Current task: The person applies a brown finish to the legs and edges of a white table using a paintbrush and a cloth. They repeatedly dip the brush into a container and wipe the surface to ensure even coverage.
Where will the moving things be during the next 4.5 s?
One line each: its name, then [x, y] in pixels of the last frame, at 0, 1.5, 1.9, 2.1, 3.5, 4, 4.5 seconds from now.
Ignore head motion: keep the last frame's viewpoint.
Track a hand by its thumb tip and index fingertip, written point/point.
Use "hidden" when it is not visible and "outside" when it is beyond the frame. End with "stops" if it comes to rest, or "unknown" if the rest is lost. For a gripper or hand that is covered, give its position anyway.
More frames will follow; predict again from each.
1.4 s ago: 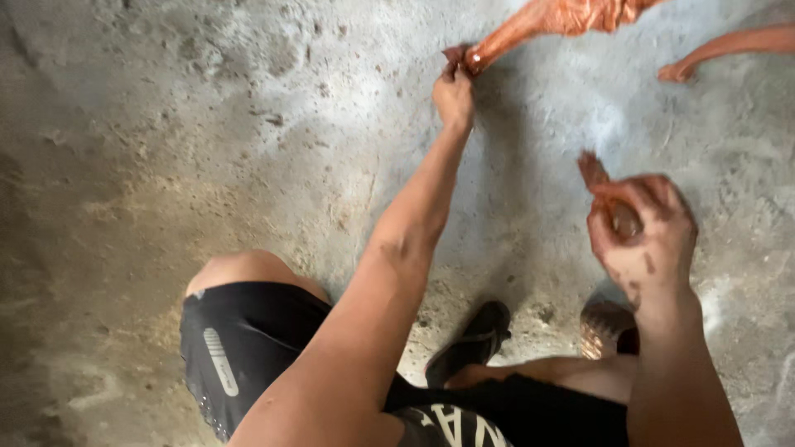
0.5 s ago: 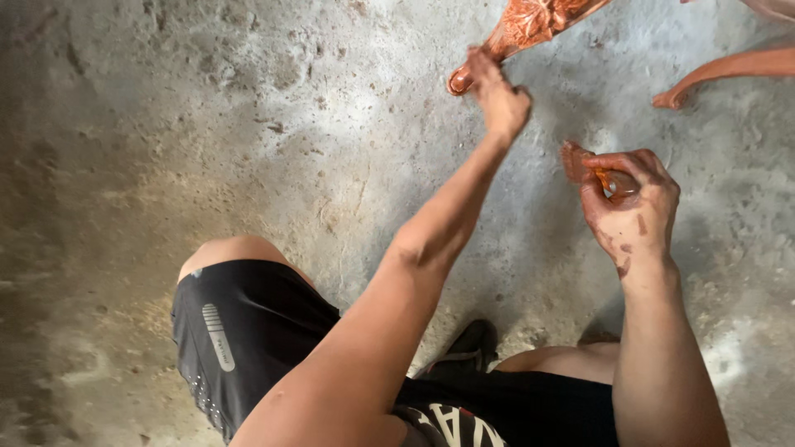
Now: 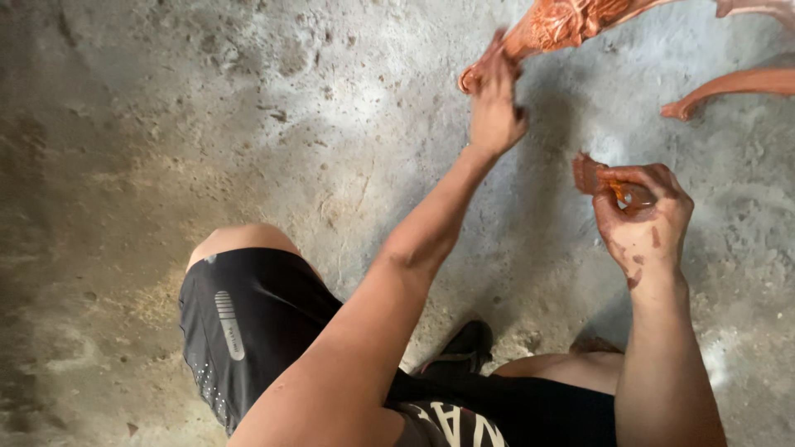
paintbrush with orange handle: [611, 186] [619, 163] [613, 138] [597, 128] outside outside outside
brown-stained cloth: [499, 50] [545, 45] [553, 34] outside hidden outside outside
left hand: [508, 103]/[496, 47] [506, 46]/[523, 35] [521, 23]/[545, 3] outside outside outside outside
right hand: [604, 187]/[608, 179] [610, 161]/[616, 158] [602, 140]/[603, 136] [581, 133]/[583, 129] [416, 85]/[420, 76] outside [555, 46]/[581, 2]

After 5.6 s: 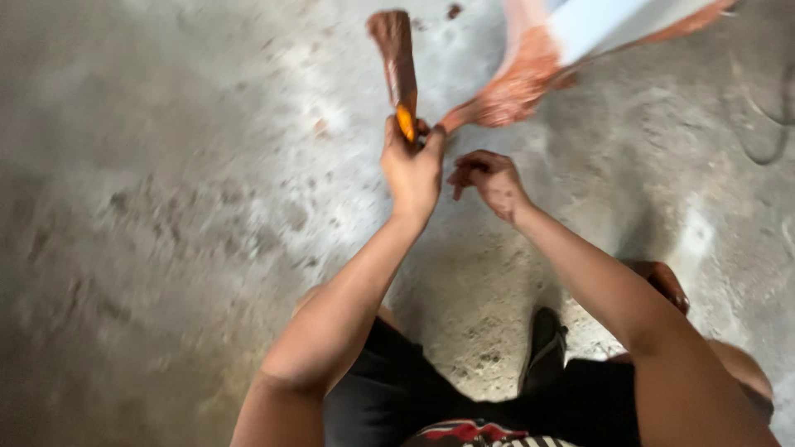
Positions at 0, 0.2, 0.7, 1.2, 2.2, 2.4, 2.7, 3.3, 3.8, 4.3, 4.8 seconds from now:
paintbrush with orange handle: [402, 99] [485, 131] [574, 162] [567, 177] [603, 153] [600, 134] [630, 134] [650, 141] [663, 130] [690, 57] [638, 98]
brown-stained cloth: [462, 178] [534, 172] [583, 187] [595, 188] [617, 130] [630, 139] [637, 152] [623, 148] [703, 121] [701, 141] [701, 127]
left hand: [440, 128]/[425, 126] [503, 158]/[489, 135] [583, 196]/[582, 188] [586, 200]/[574, 183] [614, 190]/[593, 183] [614, 162]/[595, 159] [639, 162]/[629, 160] [624, 158]/[608, 156] [701, 136]/[693, 126] [698, 149]/[696, 143] [699, 135]/[699, 128]
right hand: [467, 175]/[457, 164] [551, 164]/[544, 151] [597, 185]/[584, 175] [603, 183]/[596, 178] [620, 131]/[616, 123] [634, 143]/[629, 134] [642, 148]/[635, 144] [657, 151]/[667, 139] [672, 127]/[667, 133] [689, 86]/[689, 80] [660, 91]/[653, 87]

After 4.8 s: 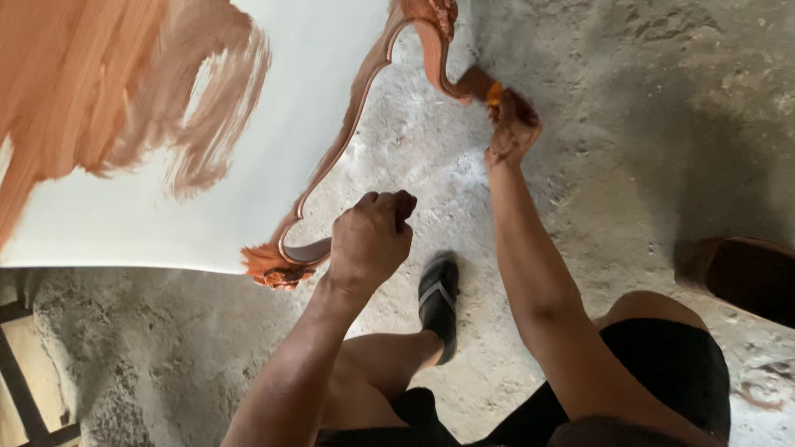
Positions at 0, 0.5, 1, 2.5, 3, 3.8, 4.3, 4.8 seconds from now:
paintbrush with orange handle: [492, 94] [478, 6] [486, 81] [488, 71] [530, 25] outside [498, 104] [432, 177]
brown-stained cloth: [404, 205] [409, 195] [405, 196] [389, 210] [397, 207] [401, 210] [406, 206] [226, 298]
left hand: [399, 219]/[408, 203] [404, 215]/[414, 200] [404, 209]/[408, 196] [389, 222]/[399, 205] [394, 222]/[403, 207] [400, 221]/[413, 209] [401, 224]/[414, 211] [251, 299]/[239, 288]
right hand: [507, 70]/[504, 68] [506, 56]/[505, 45] [494, 75]/[497, 66] [517, 82]/[511, 79] [577, 47]/[561, 34] outside [509, 92]/[509, 95] [450, 185]/[450, 198]

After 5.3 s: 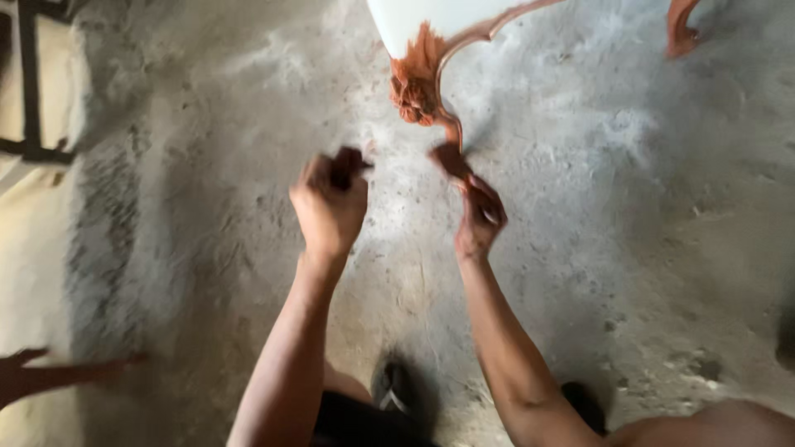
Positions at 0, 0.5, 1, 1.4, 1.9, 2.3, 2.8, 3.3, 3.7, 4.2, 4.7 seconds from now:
paintbrush with orange handle: [462, 178] [467, 160] [482, 176] [398, 186] [402, 175] [405, 132] [359, 110] [341, 96] [387, 140] [431, 170] [440, 157]
brown-stained cloth: [349, 165] [353, 195] [346, 202] [331, 176] [344, 160] [334, 153] [333, 154] [329, 156] [323, 155] [333, 155] hidden
left hand: [351, 158]/[350, 159] [360, 186]/[344, 197] [348, 204]/[342, 205] [332, 183]/[328, 178] [345, 168]/[340, 158] [336, 164]/[333, 155] [335, 163]/[334, 156] [330, 165]/[329, 158] [325, 165]/[323, 158] [334, 167]/[331, 159] [333, 168]/[327, 158]
right hand: [469, 170]/[475, 161] [478, 179]/[484, 169] [483, 178]/[488, 169] [399, 213]/[380, 201] [399, 195]/[388, 184] [398, 175]/[390, 163] [351, 120]/[355, 107] [341, 91]/[355, 93] [382, 168]/[376, 159] [426, 191]/[423, 179] [424, 180]/[427, 171]

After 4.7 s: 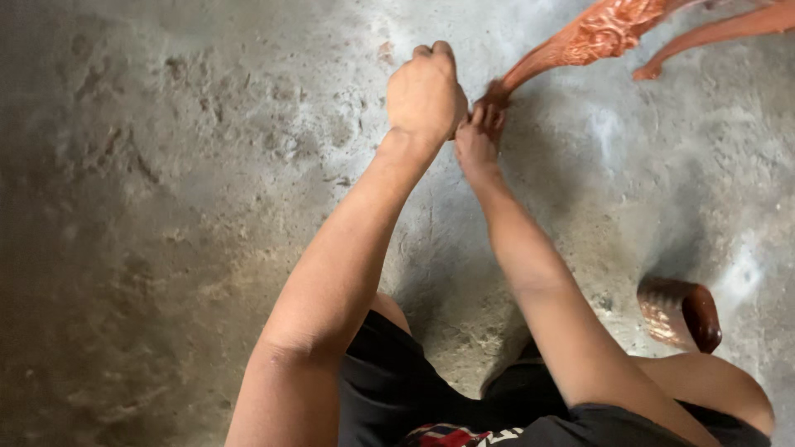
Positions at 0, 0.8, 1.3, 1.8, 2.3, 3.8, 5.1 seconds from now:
paintbrush with orange handle: [486, 106] [470, 101] [473, 102] [516, 148] [638, 192] [654, 213] [662, 208]
brown-stained cloth: hidden hidden hidden [456, 73] [563, 37] [519, 93] [510, 26]
left hand: [440, 82]/[437, 64] [440, 76]/[434, 51] [447, 84]/[438, 59] [461, 71]/[453, 75] [557, 49]/[555, 33] [520, 86]/[519, 84] [513, 37]/[507, 36]
right hand: [454, 125]/[461, 116] [435, 125]/[448, 102] [451, 119]/[461, 93] [518, 172]/[514, 158] [632, 199]/[630, 188] [653, 215]/[650, 204] [657, 211]/[661, 197]

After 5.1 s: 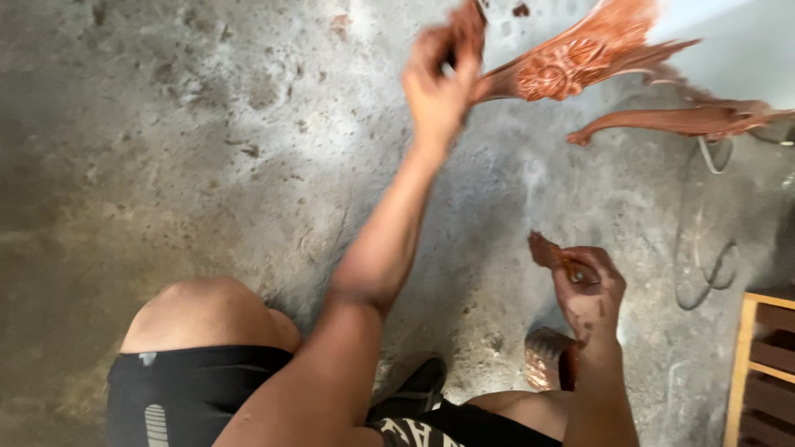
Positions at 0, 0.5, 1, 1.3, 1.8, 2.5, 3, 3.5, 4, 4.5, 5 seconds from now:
paintbrush with orange handle: [563, 263] [564, 251] [549, 246] [554, 248] [550, 248] [486, 152] [513, 134] [701, 248] [657, 259] [619, 283] hidden
brown-stained cloth: [467, 27] [500, 59] [579, 131] [579, 50] [513, 75] [367, 8] [409, 25] [574, 186] [631, 256] [619, 313] [748, 379]
left hand: [467, 40]/[462, 37] [516, 64]/[503, 62] [563, 151]/[572, 127] [575, 88]/[573, 59] [523, 96]/[520, 88] [380, 0]/outside [407, 25]/[406, 9] [567, 189]/[573, 186] [637, 244]/[644, 242] [606, 304]/[608, 297] outside
right hand: [559, 265]/[565, 252] [559, 255]/[564, 241] [547, 252]/[550, 237] [547, 252]/[550, 237] [547, 248]/[550, 235] [476, 169]/[476, 154] [477, 164]/[478, 147] [724, 274]/[725, 273] [635, 272]/[671, 260] [642, 326]/[652, 324] [740, 389]/[753, 376]

